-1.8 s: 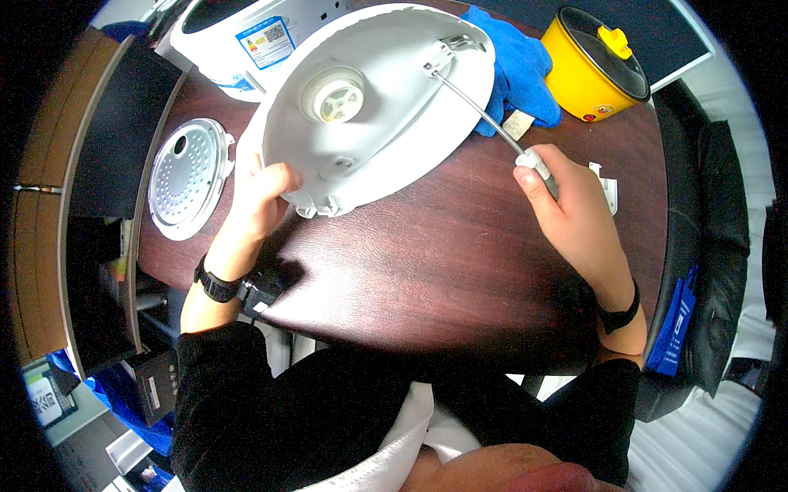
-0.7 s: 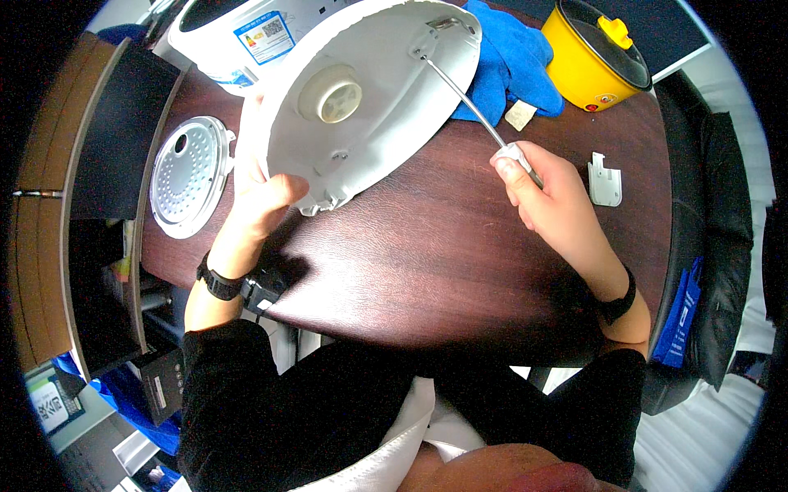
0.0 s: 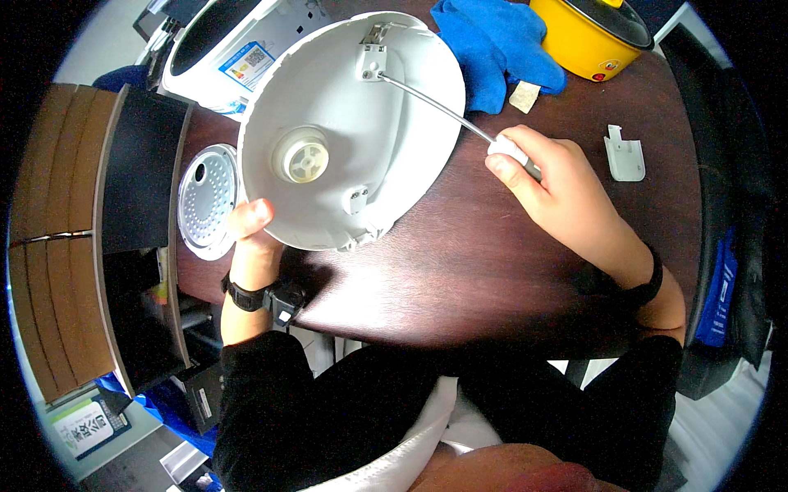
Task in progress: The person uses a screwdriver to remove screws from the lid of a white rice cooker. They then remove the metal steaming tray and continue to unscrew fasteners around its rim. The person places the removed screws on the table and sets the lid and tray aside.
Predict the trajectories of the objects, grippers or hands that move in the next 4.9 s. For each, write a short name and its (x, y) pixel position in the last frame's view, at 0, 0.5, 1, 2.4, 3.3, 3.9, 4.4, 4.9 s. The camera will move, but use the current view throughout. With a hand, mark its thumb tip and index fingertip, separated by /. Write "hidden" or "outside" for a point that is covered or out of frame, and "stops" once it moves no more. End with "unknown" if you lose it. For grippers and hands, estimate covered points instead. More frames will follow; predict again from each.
white rice cooker lid: (351, 133) (364, 148) (349, 146) (346, 126) (350, 131) (355, 131) (355, 131) (350, 120)
grey and white screwdriver: (483, 135) (471, 138) (508, 132) (466, 159) (474, 155) (465, 161) (458, 168) (454, 193)
left hand: (292, 199)/(278, 100) (279, 206)/(281, 114) (270, 234)/(276, 107) (299, 241)/(265, 85) (287, 226)/(275, 127) (288, 233)/(272, 134) (296, 239)/(270, 133) (328, 220)/(279, 105)
right hand: (490, 162)/(502, 158) (487, 170)/(491, 153) (523, 165)/(541, 127) (480, 177)/(482, 217) (486, 181)/(509, 191) (484, 186)/(509, 205) (475, 194)/(502, 218) (475, 192)/(473, 259)

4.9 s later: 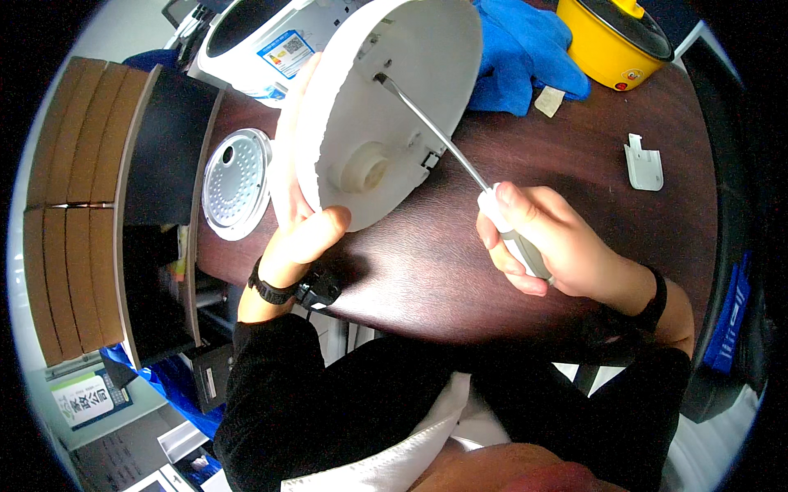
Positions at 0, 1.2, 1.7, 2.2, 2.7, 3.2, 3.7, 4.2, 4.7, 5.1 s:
white rice cooker lid: (385, 108) (373, 137) (402, 210) (395, 246) (366, 190) (417, 105) (400, 111) (363, 150) stops
grey and white screwdriver: (480, 182) (599, 220) (603, 226) stops
round dimpled metal tray: (238, 183) (238, 183) (238, 183) (238, 183) (225, 197) (226, 196) (216, 199) (255, 236) (355, 218) (411, 188)
left hand: (360, 199)/(316, 91) (301, 139)/(314, 104) (409, 286)/(475, 189) (363, 290)/(366, 223) (271, 188)/(242, 156) (277, 185)/(238, 154) (270, 196)/(227, 146) (340, 241)/(266, 121) (420, 242)/(374, 84) (323, 128)/(331, 98)
right hand: (499, 182)/(495, 248) (622, 243)/(631, 227) (605, 122)/(599, 109) (480, 239)/(486, 198) (412, 188)/(418, 156) (457, 86)/(452, 60) (459, 94)/(461, 67) (360, 210)/(381, 212) (444, 192)/(450, 199) (511, 216)/(504, 219)

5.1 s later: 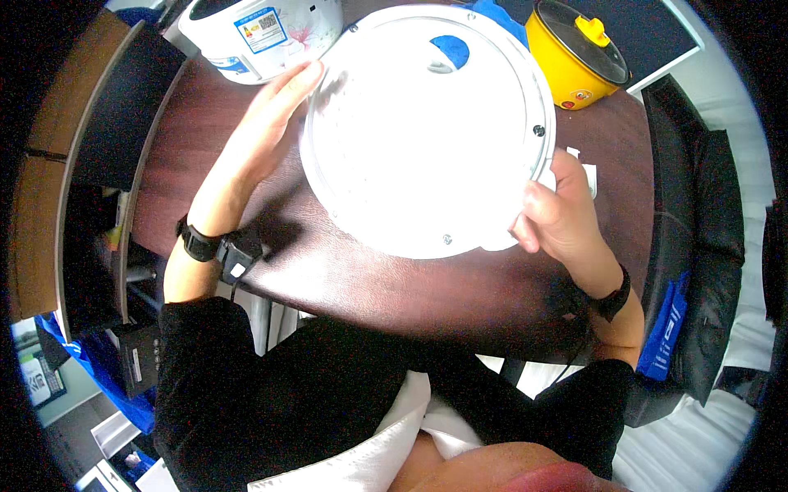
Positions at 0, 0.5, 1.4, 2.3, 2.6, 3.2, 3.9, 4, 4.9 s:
grey and white screwdriver: (567, 223) (567, 223) (560, 143) (540, 152) (544, 157) (547, 156) (565, 136) (580, 115) (536, 39)
round dimpled metal tray: (427, 130) (371, 123) (414, 80) (412, 88) (414, 89) (414, 87) (393, 81) (397, 82) (423, 89)
left hand: (324, 75)/(331, 56) (325, 88)/(325, 79) (421, 51)/(394, 19) (406, 60)/(389, 22) (404, 70)/(396, 22) (393, 57)/(422, 44) (377, 55)/(373, 37) (374, 53)/(370, 36) (363, 129)/(361, 91)
right hand: (506, 184)/(495, 189) (521, 212)/(533, 175) (579, 174)/(551, 172) (566, 172)/(533, 193) (569, 176)/(535, 197) (572, 176)/(538, 196) (580, 158)/(554, 168) (576, 145)/(561, 144) (517, 66)/(520, 58)

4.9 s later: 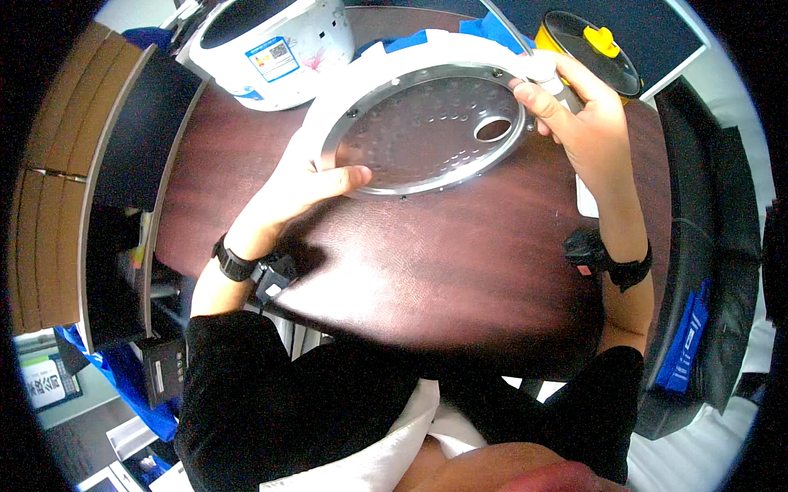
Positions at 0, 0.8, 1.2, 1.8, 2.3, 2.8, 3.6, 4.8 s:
grey and white screwdriver: (534, 57) (542, 181) (535, 180) (542, 183) (541, 190) (550, 192) (576, 180) (543, 193)
round dimpled metal tray: (421, 123) (398, 122) (399, 121) (401, 126) (407, 129) (406, 134) (414, 144) (401, 129)
left hand: (367, 165)/(364, 124) (339, 175)/(314, 186) (341, 175)/(335, 177) (343, 184)/(327, 188) (347, 186)/(339, 183) (346, 202)/(326, 206) (354, 213)/(331, 215) (362, 231)/(364, 219)
right hand: (516, 89)/(520, 78) (557, 199)/(528, 218) (553, 194)/(523, 219) (560, 195)/(528, 222) (562, 204)/(529, 231) (568, 202)/(538, 232) (581, 199)/(575, 208) (574, 198)/(530, 255)

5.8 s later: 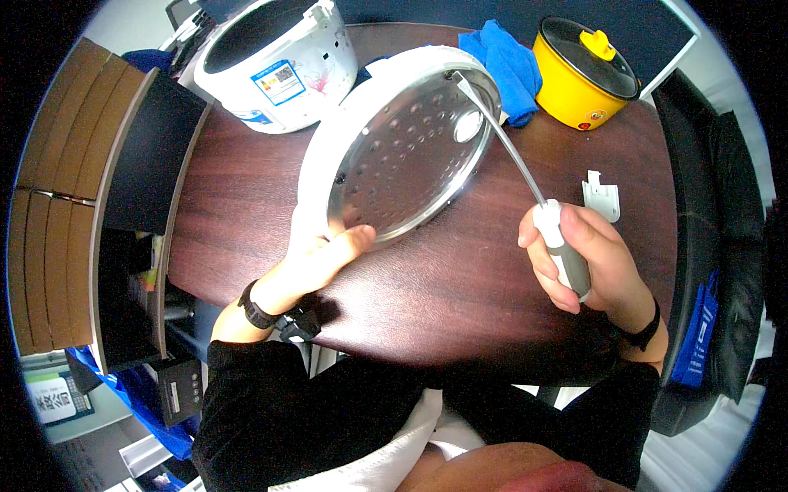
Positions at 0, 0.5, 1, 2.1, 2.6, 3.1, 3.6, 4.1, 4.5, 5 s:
grey and white screwdriver: (539, 198) (557, 175) (541, 204) (607, 195) (613, 188) (602, 205) (599, 202) (597, 192) (596, 182) (610, 179)
round dimpled metal tray: (404, 150) (403, 153) (397, 143) (469, 129) (472, 134) (472, 130) (469, 131) (455, 123) (453, 124) (470, 131)
left hand: (353, 238)/(347, 187) (365, 235)/(343, 241) (374, 231)/(335, 152) (419, 177)/(423, 156) (405, 175)/(408, 158) (409, 172)/(404, 155) (409, 176)/(403, 155) (395, 166)/(392, 152) (396, 168)/(390, 143) (407, 176)/(382, 184)
right hand: (561, 205)/(524, 244) (561, 203)/(563, 204) (566, 204)/(532, 256) (608, 225)/(617, 221) (613, 221)/(628, 205) (622, 211)/(585, 243) (621, 202)/(584, 243) (615, 191)/(578, 228) (612, 182)/(573, 209) (617, 204)/(614, 203)

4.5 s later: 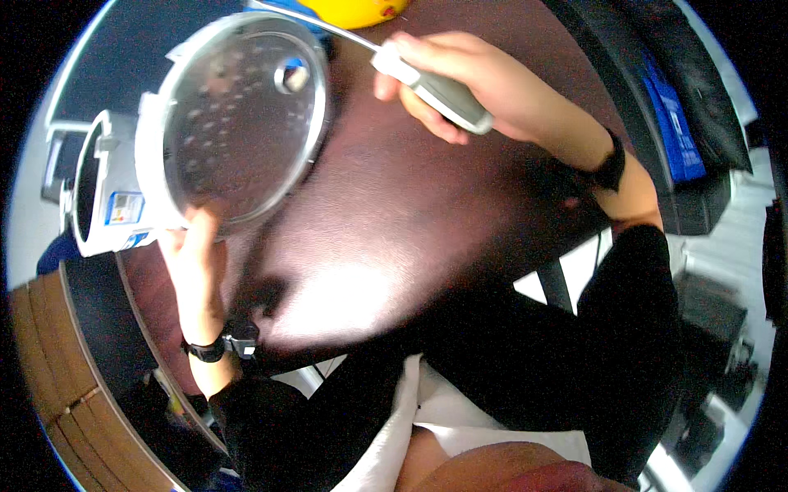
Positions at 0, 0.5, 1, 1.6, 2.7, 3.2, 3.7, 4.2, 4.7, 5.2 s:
grey and white screwdriver: (384, 55) (397, 39) (388, 59) (377, 75) (388, 98) (389, 105) (397, 68) (389, 123) (394, 56) (381, 119)
left hand: (220, 204)/(204, 189) (226, 205)/(215, 228) (228, 208)/(217, 230) (238, 216)/(228, 245) (211, 208)/(192, 136) (204, 204)/(185, 115) (205, 208)/(188, 131) (218, 222)/(197, 135) (210, 216)/(199, 149) (216, 213)/(188, 124)
right hand: (398, 40)/(387, 99) (418, 54)/(428, 56) (411, 65)/(419, 102) (395, 73)/(412, 120) (404, 109)/(425, 149) (398, 132)/(436, 152) (415, 92)/(439, 95) (410, 102)/(413, 188) (406, 82)/(440, 75) (399, 101)/(410, 184)

